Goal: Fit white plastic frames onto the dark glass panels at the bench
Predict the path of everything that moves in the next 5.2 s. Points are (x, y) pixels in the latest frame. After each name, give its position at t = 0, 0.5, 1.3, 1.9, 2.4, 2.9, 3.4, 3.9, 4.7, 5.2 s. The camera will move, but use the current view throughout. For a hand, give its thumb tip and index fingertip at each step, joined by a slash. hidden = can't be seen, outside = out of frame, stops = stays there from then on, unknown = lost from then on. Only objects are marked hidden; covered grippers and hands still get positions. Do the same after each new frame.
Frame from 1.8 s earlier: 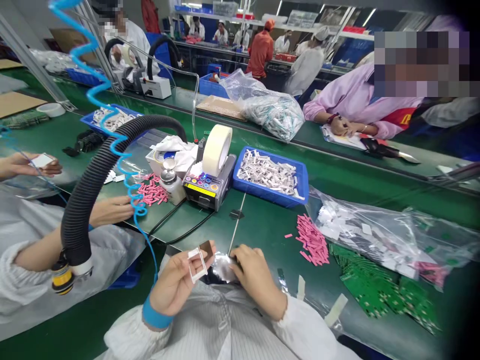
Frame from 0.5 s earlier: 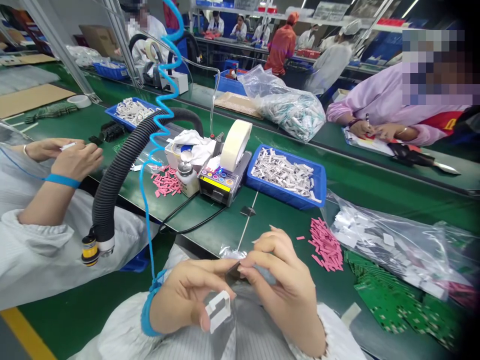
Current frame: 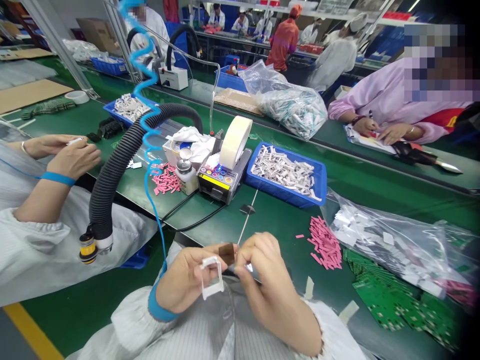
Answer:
white plastic frame: (211, 277) (215, 274) (228, 293) (234, 303) (236, 297) (239, 264) (233, 261) (229, 258) (225, 260) (239, 268)
dark glass panel: (227, 254) (228, 250) (243, 291) (240, 301) (240, 280) (239, 264) (233, 261) (229, 258) (225, 260) (239, 268)
left hand: (202, 270)/(227, 268) (208, 265)/(228, 262) (239, 263)/(249, 295) (247, 286)/(253, 317) (244, 277)/(246, 282) (237, 251)/(248, 258) (230, 248)/(241, 254) (227, 247)/(237, 253) (225, 251)/(232, 252) (230, 251)/(252, 257)
right hand: (245, 264)/(243, 276) (239, 256)/(240, 239) (255, 297)/(243, 280) (249, 301)/(231, 298) (246, 326)/(224, 287) (310, 213)/(306, 209) (331, 217)/(337, 214) unknown

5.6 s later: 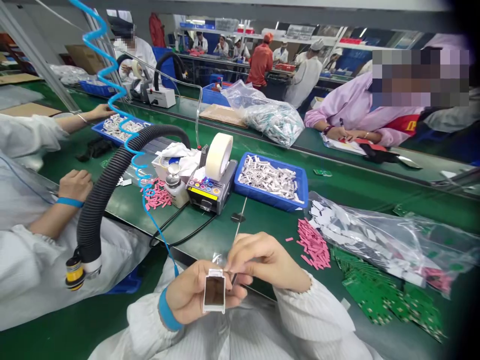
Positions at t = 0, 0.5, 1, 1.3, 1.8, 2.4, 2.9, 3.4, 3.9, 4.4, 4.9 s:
white plastic frame: (215, 291) (213, 282) (203, 268) (199, 273) (222, 265) (218, 251) (219, 251) (219, 260) (201, 249) (209, 258) (125, 265)
dark glass panel: (215, 291) (213, 282) (203, 268) (199, 273) (222, 265) hidden hidden hidden hidden hidden (125, 265)
white backlight plate: (231, 276) (232, 265) (216, 247) (218, 253) (243, 244) (220, 246) (219, 249) (219, 258) (201, 247) (208, 257) hidden
pink connector strip: hidden hidden hidden hidden hidden hidden hidden (232, 265) (208, 258) (213, 260) hidden
left hand: (210, 276)/(230, 283) (207, 262)/(222, 271) (196, 253)/(207, 256) (188, 251)/(208, 259) (212, 255)/(231, 250) (211, 249)/(219, 238) (212, 240)/(225, 243) (210, 251)/(225, 248) (193, 244)/(206, 237) (200, 264)/(208, 245) (123, 267)/(125, 250)
right hand: (237, 269)/(231, 276) (233, 256)/(217, 250) (229, 252)/(224, 257) (234, 262)/(232, 258) (248, 245)/(234, 239) (215, 257)/(212, 251) (291, 236)/(292, 239) (237, 258)/(238, 265) (205, 264)/(208, 251) (210, 265)/(211, 257) (211, 212)/(211, 216)

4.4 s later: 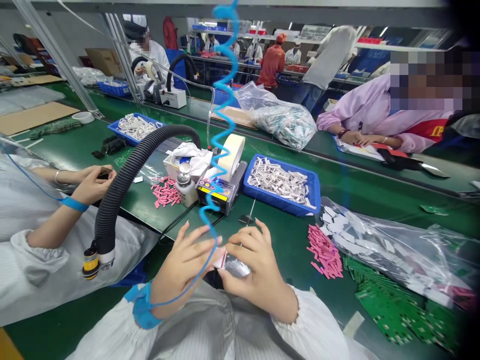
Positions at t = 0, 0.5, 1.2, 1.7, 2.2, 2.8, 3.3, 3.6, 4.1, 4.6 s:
white plastic frame: (219, 258) (135, 259) (151, 273) (230, 252) (233, 254) (232, 254) (243, 270) (249, 281) (247, 273) (256, 279)
dark glass panel: hidden (135, 259) (151, 273) (230, 252) (233, 254) (232, 254) hidden hidden hidden hidden
white backlight plate: (218, 257) hidden hidden hidden hidden hidden hidden hidden (246, 271) (256, 278)
pink connector strip: (223, 260) hidden hidden hidden hidden hidden hidden hidden (249, 283) (259, 293)
green circuit board: hidden hidden hidden hidden hidden hidden hidden hidden (402, 308) (329, 264)
left hand: (210, 263)/(219, 245) (133, 261)/(135, 245) (146, 276)/(147, 258) (226, 250)/(231, 240) (228, 254)/(230, 241) (229, 254)/(230, 241) (227, 254)/(227, 243) (249, 280)/(248, 264) (245, 258)/(254, 250) (252, 266)/(261, 264)
right hand: (220, 265)/(222, 257) (221, 213)/(220, 217) (219, 205)/(220, 212) (236, 266)/(236, 274) (243, 246)/(244, 253) (239, 250)/(239, 258) (227, 264)/(224, 239) (261, 286)/(250, 283) (371, 306)/(382, 309) (313, 277)/(302, 271)

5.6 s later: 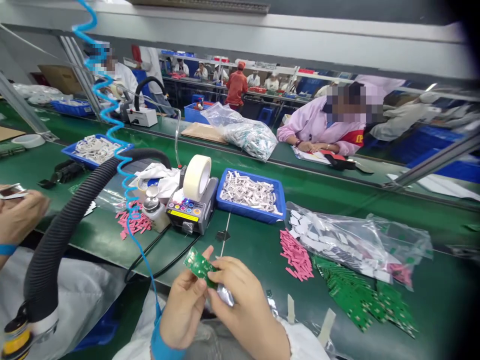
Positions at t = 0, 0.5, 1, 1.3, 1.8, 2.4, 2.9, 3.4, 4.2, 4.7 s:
green circuit board: (202, 268) (291, 184) (294, 189) (297, 194) (304, 206) stops
white plastic frame: hidden hidden hidden hidden (262, 177) (269, 231) (201, 269) (128, 319) (57, 344) outside
dark glass panel: (223, 235) (223, 235) (223, 235) (223, 235) (223, 235) (223, 235) (223, 235) (211, 241) (69, 344) (171, 327)
bunch of white plastic frames: hidden hidden hidden hidden (264, 180) (266, 233) (269, 236) stops
left hand: (206, 274)/(209, 252) (193, 261)/(198, 258) (195, 267)/(197, 266) (195, 273)/(197, 271) (187, 277)/(188, 272) (196, 274)/(199, 270) (198, 269)/(205, 260) (133, 301)/(137, 299) (61, 341)/(72, 323) outside/(160, 359)
right hand: (209, 288)/(206, 284) (290, 186)/(293, 186) (264, 208)/(260, 206) (245, 194)/(247, 188) (259, 184)/(260, 182) (274, 235)/(270, 234) (215, 268)/(209, 257) (210, 251)/(203, 239) outside/(47, 358) (178, 339)/(162, 317)

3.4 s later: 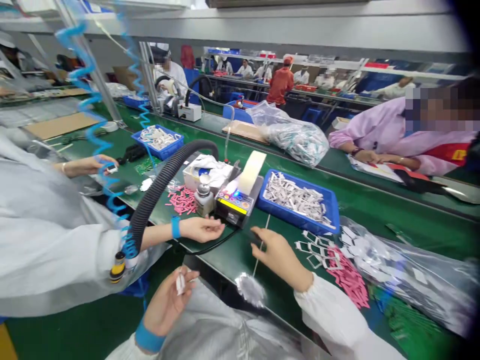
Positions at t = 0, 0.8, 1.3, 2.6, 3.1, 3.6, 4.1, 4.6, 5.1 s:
white plastic frame: (181, 284) (133, 285) (226, 328) (250, 294) (242, 271) (253, 293) (247, 303) (260, 321) (268, 320)
dark glass panel: (254, 238) (147, 288) (245, 303) (264, 275) (252, 261) (269, 281) (270, 292) (268, 287) (268, 287)
left hand: (185, 271)/(187, 271) (136, 283)/(141, 273) (219, 325)/(242, 325) (243, 281)/(259, 294) (238, 263)/(251, 267) (246, 279)/(263, 288) (239, 288)/(259, 302) (255, 334)/(272, 321) (271, 336)/(282, 318)
right hand: (254, 247)/(247, 234) (147, 307)/(137, 291) (247, 316)/(236, 291) (274, 283)/(274, 281) (267, 281)/(266, 288) (263, 288)/(259, 268) (276, 311)/(271, 277) (272, 279)/(274, 285) (271, 274)/(271, 282)

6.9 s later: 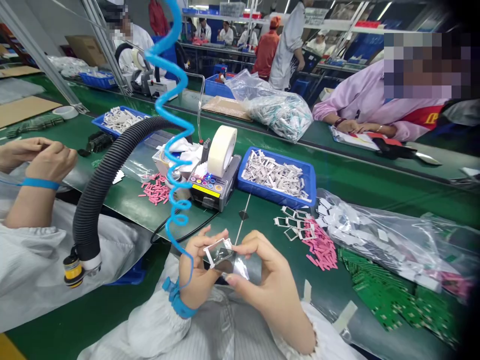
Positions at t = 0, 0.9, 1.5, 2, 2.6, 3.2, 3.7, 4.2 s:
white plastic frame: (218, 253) (216, 246) (221, 244) (218, 248) (226, 266) (231, 298) (220, 285) (205, 276)
dark glass panel: (224, 261) (217, 245) (221, 244) (218, 248) (226, 265) (231, 297) (219, 284) (205, 274)
white backlight plate: hidden hidden hidden hidden hidden (254, 277) (227, 262) (220, 250)
left hand: (228, 261)/(215, 246) (227, 249)/(219, 236) (226, 251)/(217, 237) (216, 242)/(222, 236) (221, 260)/(232, 260) (223, 293)/(248, 296) (214, 288)/(230, 284) (195, 278)/(215, 276)
right hand: (225, 268)/(233, 256) (213, 253)/(227, 246) (219, 250)/(230, 248) (335, 252)/(329, 247) (309, 199)/(312, 196) (248, 296)/(257, 280) (228, 254)/(217, 251) (232, 258)/(236, 258)

